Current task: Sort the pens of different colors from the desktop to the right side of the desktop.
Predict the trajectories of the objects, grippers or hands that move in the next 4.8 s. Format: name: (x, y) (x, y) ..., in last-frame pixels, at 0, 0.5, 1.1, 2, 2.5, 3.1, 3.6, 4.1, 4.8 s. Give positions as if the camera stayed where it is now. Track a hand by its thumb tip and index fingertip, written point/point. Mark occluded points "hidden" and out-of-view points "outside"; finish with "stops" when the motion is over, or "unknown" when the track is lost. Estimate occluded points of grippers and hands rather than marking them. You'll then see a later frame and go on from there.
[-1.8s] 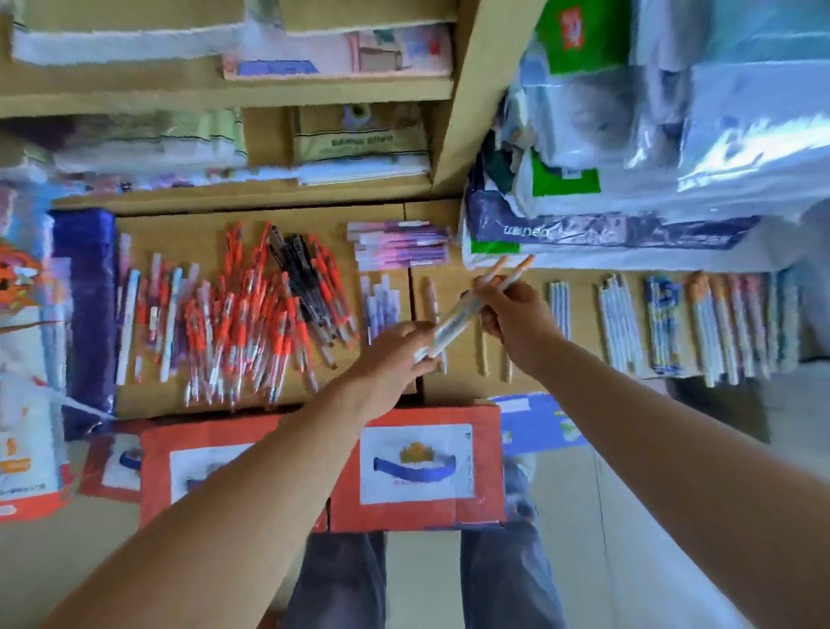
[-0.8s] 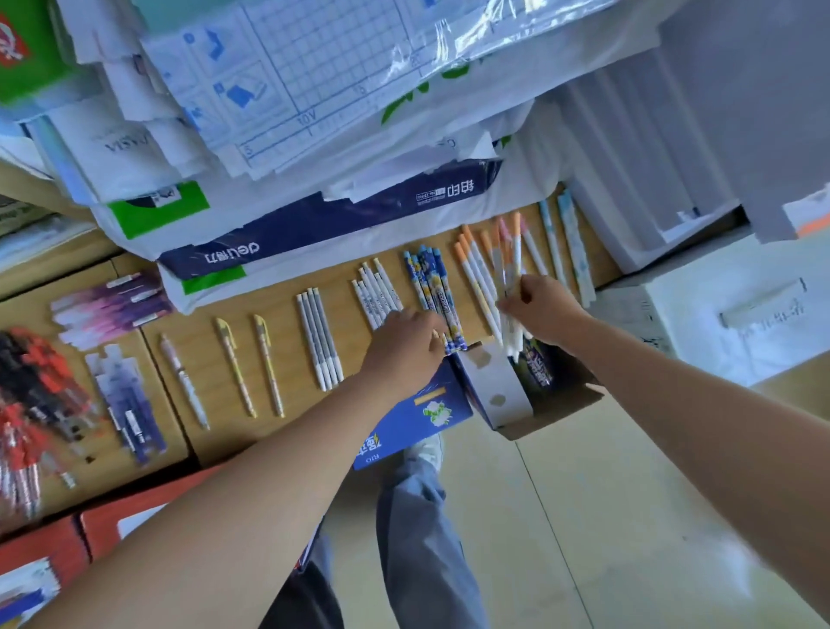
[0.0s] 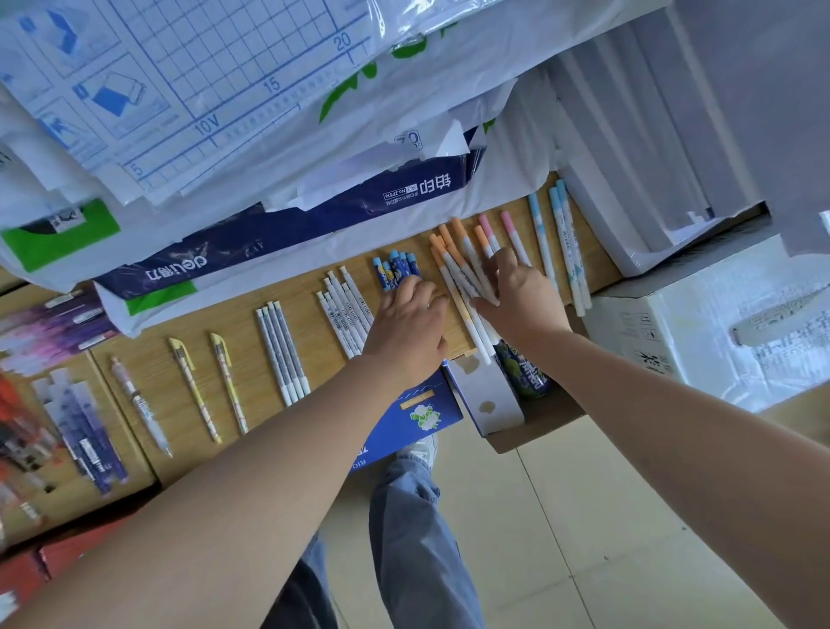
left hand: (442, 328)/(445, 295) (443, 326)/(446, 294) (437, 324)/(440, 295) (91, 449)/(101, 432) outside outside outside outside outside
right hand: (475, 295)/(495, 270) (475, 290)/(494, 259) (474, 286)/(495, 262) (147, 408)/(139, 391) outside outside outside outside outside

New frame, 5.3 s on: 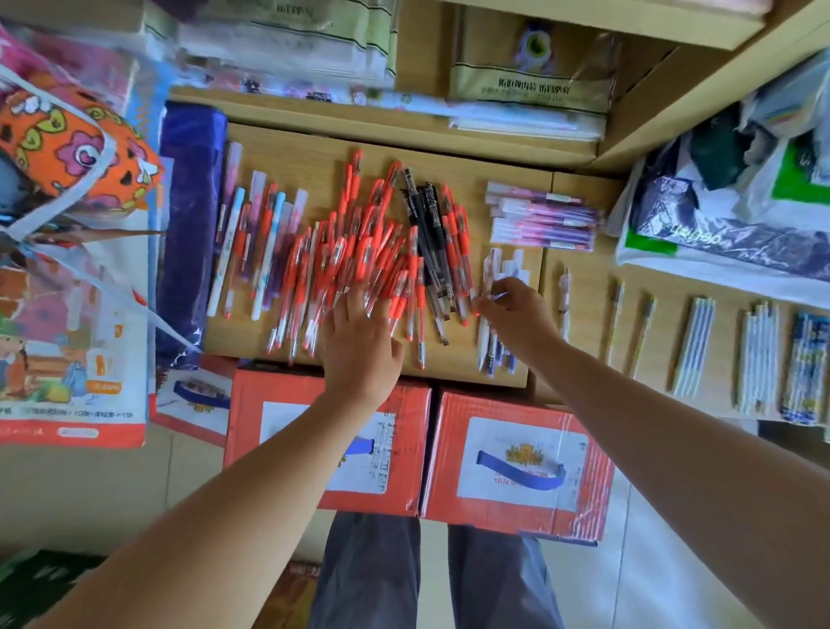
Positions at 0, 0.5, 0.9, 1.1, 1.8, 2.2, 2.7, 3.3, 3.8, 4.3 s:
white pen with pale pink cap: (489, 311) (584, 313) (571, 312) stops
slim white pen: hidden hidden hidden hidden hidden hidden (236, 278) (236, 278) (223, 265) (161, 275)
pile of red gel pens: (353, 266) (353, 266) (353, 266) (353, 266) (353, 266) (359, 274) (359, 279) (360, 280) stops
left hand: (388, 334)/(383, 294) (481, 344)/(496, 296) (487, 346)/(498, 294) (476, 337)/(484, 306) (294, 335)/(278, 309) (299, 321)/(272, 311) (291, 315)/(270, 308) (293, 312)/(266, 299) (276, 293)/(277, 293) (224, 310)/(226, 313)
right hand: (476, 293)/(482, 290) (575, 311)/(586, 296) (577, 319)/(579, 307) (573, 303)/(574, 286) (342, 303)/(306, 260) (353, 290)/(340, 268) (309, 273)/(319, 210) (311, 259)/(318, 220) (289, 230)/(294, 218) (292, 252)/(279, 233)

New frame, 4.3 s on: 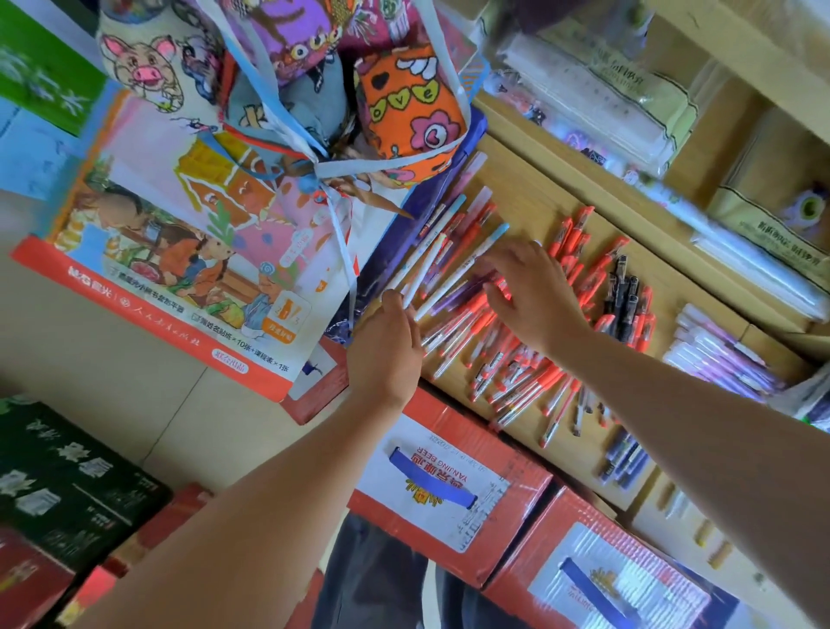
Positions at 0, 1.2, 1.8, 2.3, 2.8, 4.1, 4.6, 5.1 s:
slim white pen: (423, 271) (426, 279) (423, 311) (434, 314) (444, 311) outside outside outside
blue-capped white pen: (462, 271) (462, 268) (465, 279) (476, 291) (473, 308) (804, 528) outside outside
blue-capped white pen: (427, 243) (427, 243) (427, 243) (416, 277) (427, 277) (796, 495) outside outside
left hand: (405, 307)/(398, 307) (394, 309)/(396, 312) (395, 328)/(398, 317) (400, 333)/(403, 317) (412, 336)/(415, 323) (736, 511)/(754, 545) outside outside
right hand: (490, 282)/(482, 256) (486, 201)/(478, 221) (459, 214)/(454, 203) (458, 230)/(451, 223) (469, 239)/(462, 244) (797, 504)/(810, 515) outside outside

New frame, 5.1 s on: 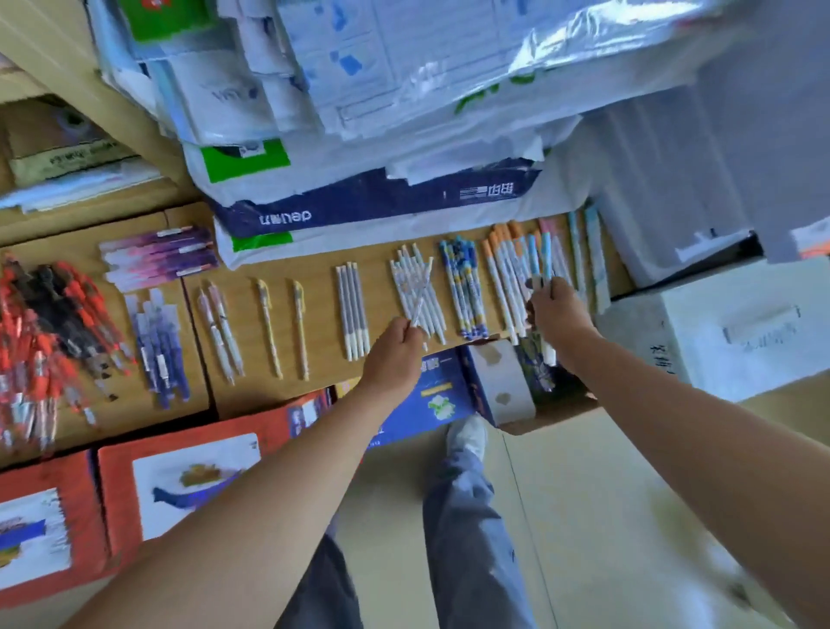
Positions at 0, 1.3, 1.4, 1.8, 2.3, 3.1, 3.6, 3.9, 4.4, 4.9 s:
slim white pen: (421, 293) (509, 253) (523, 253) (459, 270) (421, 290) (409, 283) (409, 283) (409, 283) hidden hidden
blue-capped white pen: (549, 288) (591, 254) (591, 254) (591, 254) (591, 254) hidden hidden hidden hidden hidden
blue-capped white pen: (537, 285) (578, 258) (578, 258) (578, 258) (578, 258) hidden hidden hidden hidden hidden
left hand: (412, 324)/(423, 341) (512, 280)/(520, 287) (522, 282)/(526, 290) (421, 304)/(418, 293) (405, 317)/(397, 292) (126, 399)/(128, 378) (23, 437)/(13, 407) outside outside outside
right hand: (539, 291)/(531, 298) (561, 241)/(561, 243) (528, 251)/(529, 260) (455, 271)/(460, 269) (415, 291)/(428, 265) (182, 362)/(167, 348) (75, 382)/(72, 366) (46, 381)/(45, 375) outside outside

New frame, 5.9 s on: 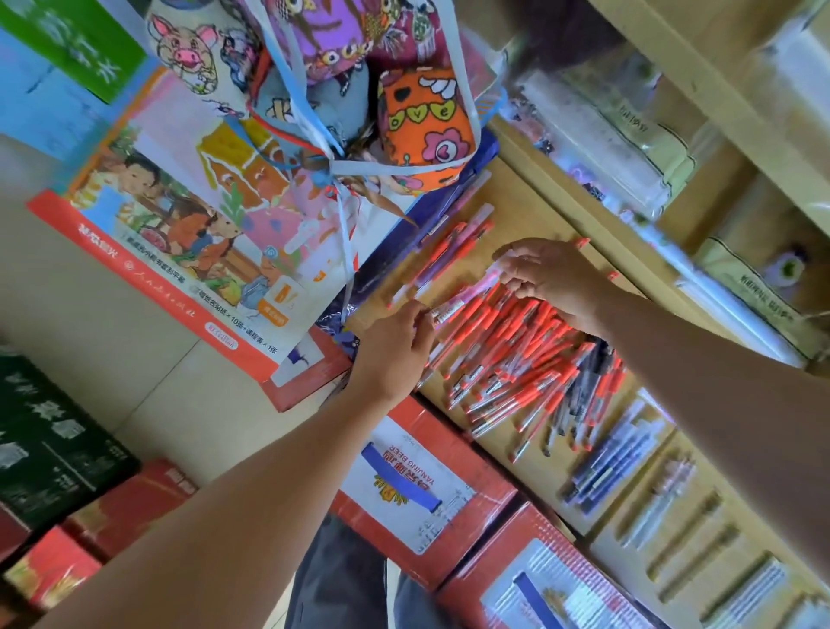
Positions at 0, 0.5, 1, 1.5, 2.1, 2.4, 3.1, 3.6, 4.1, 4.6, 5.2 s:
translucent pink pens: (466, 294) (423, 271) (415, 270) (412, 272) (416, 263) (425, 264) (540, 285) (642, 396) (703, 481) (708, 513) (702, 513)
translucent purple pens: (447, 244) (447, 244) (454, 277) (458, 258) (469, 261) (479, 253) (544, 359) (588, 457) (645, 525) (680, 543) (671, 521)
left hand: (427, 311)/(428, 321) (382, 309)/(387, 323) (376, 307)/(379, 303) (377, 307)/(383, 310) (381, 302)/(392, 316) (388, 300)/(397, 313) (485, 308)/(475, 322) (573, 401)/(563, 418) (638, 481)/(641, 485) (657, 519)/(642, 521) (669, 517)/(646, 525)
right hand: (501, 264)/(494, 262) (485, 237)/(469, 216) (482, 246)/(455, 200) (481, 247)/(477, 226) (500, 258)/(493, 251) (512, 247)/(506, 243) (588, 372)/(568, 372) (619, 456)/(605, 463) (675, 537)/(667, 543) (702, 528)/(696, 546) (669, 480)/(670, 500)

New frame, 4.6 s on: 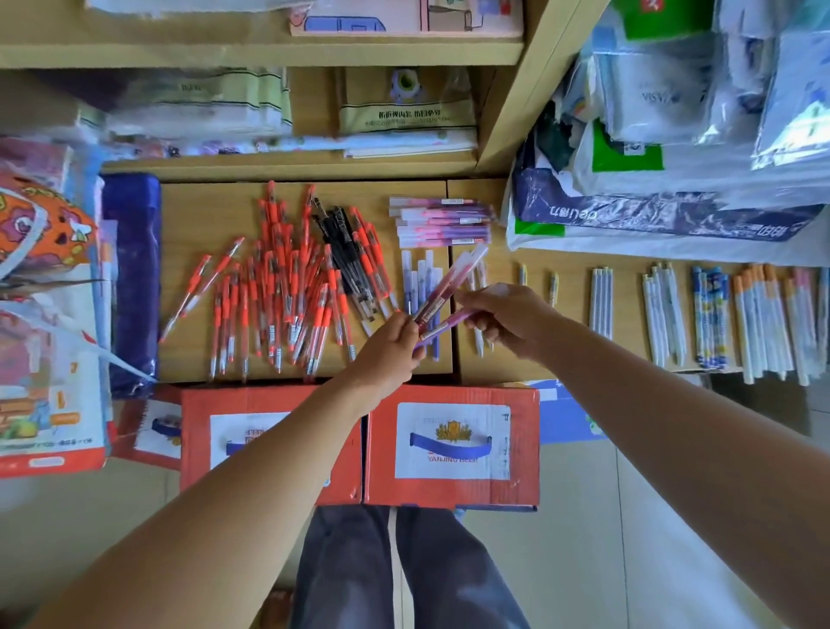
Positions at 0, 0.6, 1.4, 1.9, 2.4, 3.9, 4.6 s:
translucent pink pens: (449, 285) (449, 287) (443, 287) (437, 249) (429, 200) stops
translucent purple pens: (451, 320) (439, 310) (463, 304) (449, 256) (432, 204) stops
left hand: (415, 320)/(426, 329) (420, 312)/(427, 329) (418, 246)/(416, 275) (435, 245)/(433, 251) (411, 206)/(408, 195) (428, 227)/(410, 176) (298, 306)/(271, 270)
right hand: (454, 298)/(462, 313) (427, 286)/(432, 299) (421, 299)/(438, 305) (432, 284)/(446, 282) (449, 215)/(439, 198) (443, 231)/(444, 182) (334, 288)/(335, 266)

